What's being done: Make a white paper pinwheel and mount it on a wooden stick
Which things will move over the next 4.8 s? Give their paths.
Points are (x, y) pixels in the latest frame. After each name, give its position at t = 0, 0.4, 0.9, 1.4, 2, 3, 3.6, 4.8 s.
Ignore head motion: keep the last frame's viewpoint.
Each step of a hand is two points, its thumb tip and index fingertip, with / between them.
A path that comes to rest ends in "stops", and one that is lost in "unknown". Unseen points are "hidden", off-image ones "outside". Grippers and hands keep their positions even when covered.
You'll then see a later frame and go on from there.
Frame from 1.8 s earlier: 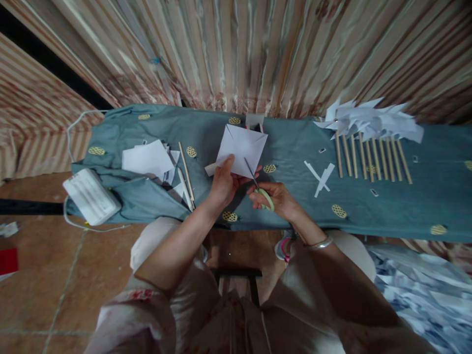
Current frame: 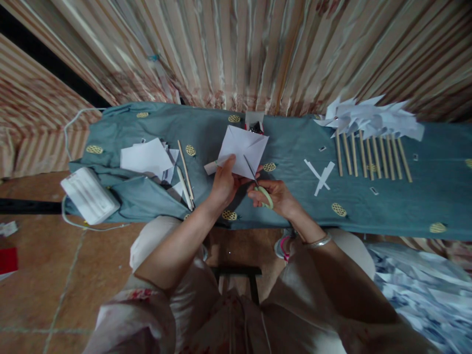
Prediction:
white paper square with diagonal slits: (243, 152) (242, 153) (232, 145) (245, 154) (267, 180) (274, 172) (287, 156) (236, 147)
green-handled scissors: (257, 183) (256, 183) (256, 185) (295, 167) (293, 157) (299, 156) (321, 148) (267, 183)
left hand: (235, 157)/(246, 154) (234, 156)/(245, 149) (222, 150)/(232, 140) (235, 155)/(240, 153) (263, 178)/(258, 183) (270, 183)/(263, 188) (265, 172)/(266, 175) (229, 146)/(240, 145)
right hand: (245, 196)/(250, 196) (244, 195)/(250, 196) (249, 203)/(254, 204) (284, 174)/(278, 174) (269, 171)/(275, 167) (273, 170)/(279, 165) (290, 153)/(296, 154) (255, 192)/(257, 193)

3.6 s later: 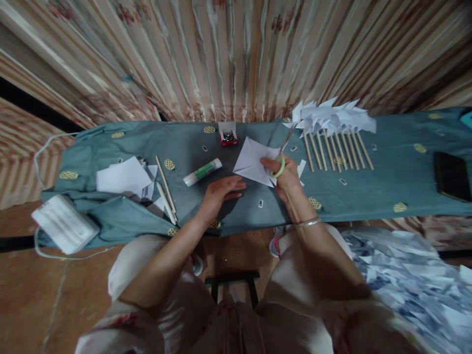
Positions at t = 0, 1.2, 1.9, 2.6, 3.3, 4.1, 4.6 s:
white paper square with diagonal slits: (257, 162) (212, 158) (216, 163) (234, 178) (236, 185) stops
green-handled scissors: (281, 152) (241, 190) (268, 169) (284, 162) (285, 166) (280, 166) (284, 168)
green and white glue stick: (204, 172) (204, 172) (204, 172) (204, 172) (204, 172) (204, 172) (226, 176)
white glue stick cap: (190, 180) (190, 180) (190, 180) (190, 180) (190, 180) (190, 181) (208, 188)
left hand: (238, 180)/(242, 181) (203, 158)/(214, 156) (210, 162)/(216, 160) (227, 177)/(232, 172) (234, 187)/(244, 185) (198, 183)/(192, 166) (222, 189)/(220, 185)
right hand: (258, 159)/(266, 158) (230, 199)/(234, 200) (260, 177)/(270, 165) (286, 175)/(292, 161) (287, 176)/(290, 163) (270, 176)/(271, 167) (241, 189)/(240, 184)

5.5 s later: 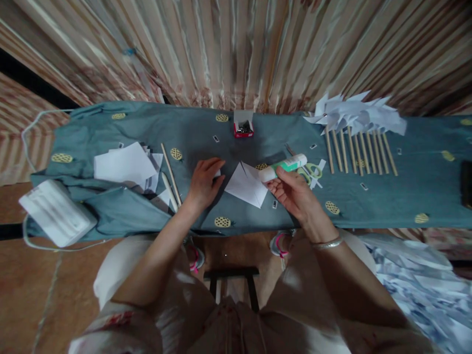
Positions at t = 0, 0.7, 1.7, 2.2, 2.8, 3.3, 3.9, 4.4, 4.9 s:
green and white glue stick: (285, 167) (270, 165) (266, 164) (264, 164) (261, 166) (259, 172) (274, 168) (269, 163) (268, 162)
left hand: (222, 175)/(225, 163) (252, 211)/(255, 192) stops
right hand: (276, 168)/(272, 174) (251, 175)/(261, 177) (249, 178)/(257, 178) (246, 178)/(258, 180) (246, 181)/(254, 180) (244, 186)/(255, 186) (256, 180)/(263, 181) (250, 179)/(258, 177) (250, 178)/(258, 177)

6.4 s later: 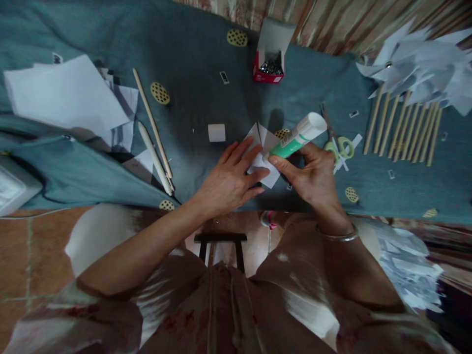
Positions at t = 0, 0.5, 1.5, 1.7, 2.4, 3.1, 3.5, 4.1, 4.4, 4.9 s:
green and white glue stick: (296, 139) (292, 140) (301, 128) (299, 125) (289, 127) (285, 135) (327, 127) (326, 121) (303, 122) (278, 128)
white glue stick cap: (217, 133) (217, 133) (217, 133) (217, 133) (217, 133) (217, 133) (217, 133) (218, 131) (230, 134) (235, 137)
left hand: (260, 191)/(265, 173) (261, 191)/(267, 172) (261, 192)/(266, 174) (260, 193)/(265, 174) (260, 192)/(265, 174) (259, 190)/(265, 173) (258, 191)/(264, 174) (225, 148)/(226, 118) (231, 142)/(229, 122) (238, 147)/(236, 128)
right hand: (269, 158)/(276, 159) (265, 159)/(273, 162) (270, 147)/(277, 148) (268, 145)/(276, 148) (261, 147)/(272, 153) (260, 156)/(271, 158) (293, 143)/(295, 148) (337, 108)/(313, 124) (314, 112)/(293, 124) (296, 117)/(277, 130)

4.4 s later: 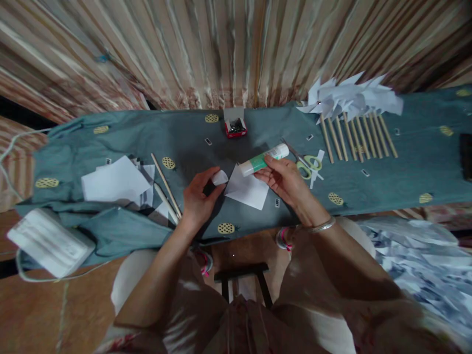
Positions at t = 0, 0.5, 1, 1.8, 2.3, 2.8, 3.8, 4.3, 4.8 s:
green and white glue stick: (264, 160) (250, 167) (249, 168) (243, 173) (214, 167) (208, 169) stops
white glue stick cap: (220, 178) (224, 180) (224, 179) (223, 184) (198, 177) (192, 178) stops
left hand: (222, 183)/(218, 170) (227, 186)/(223, 173) (230, 186)/(225, 172) (233, 190)/(229, 176) (206, 177)/(202, 167) (248, 207)/(250, 197) (252, 212)/(253, 210) stops
right hand: (264, 156)/(259, 162) (252, 163)/(249, 169) (252, 165)/(248, 170) (241, 174)/(237, 179) (266, 175)/(258, 174) (270, 189)/(259, 185) (260, 206)/(259, 208) (259, 202)/(259, 205) (258, 203)/(258, 204)

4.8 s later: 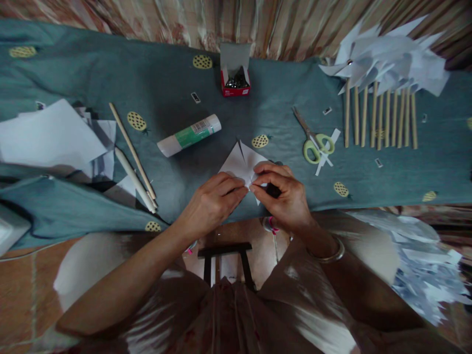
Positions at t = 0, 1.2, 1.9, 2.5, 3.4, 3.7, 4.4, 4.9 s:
left hand: (243, 197)/(249, 195) (243, 196)/(248, 193) (246, 196)/(250, 191) (245, 196)/(249, 193) (244, 195)/(247, 193) (244, 194)/(247, 192) (230, 186)/(234, 182) (245, 197)/(243, 194)
right hand: (252, 187)/(252, 189) (256, 185)/(251, 183) (260, 187)/(245, 180) (265, 184)/(249, 176) (252, 190)/(237, 182) (273, 177)/(260, 158) (270, 192)/(256, 184) (267, 195)/(253, 188)

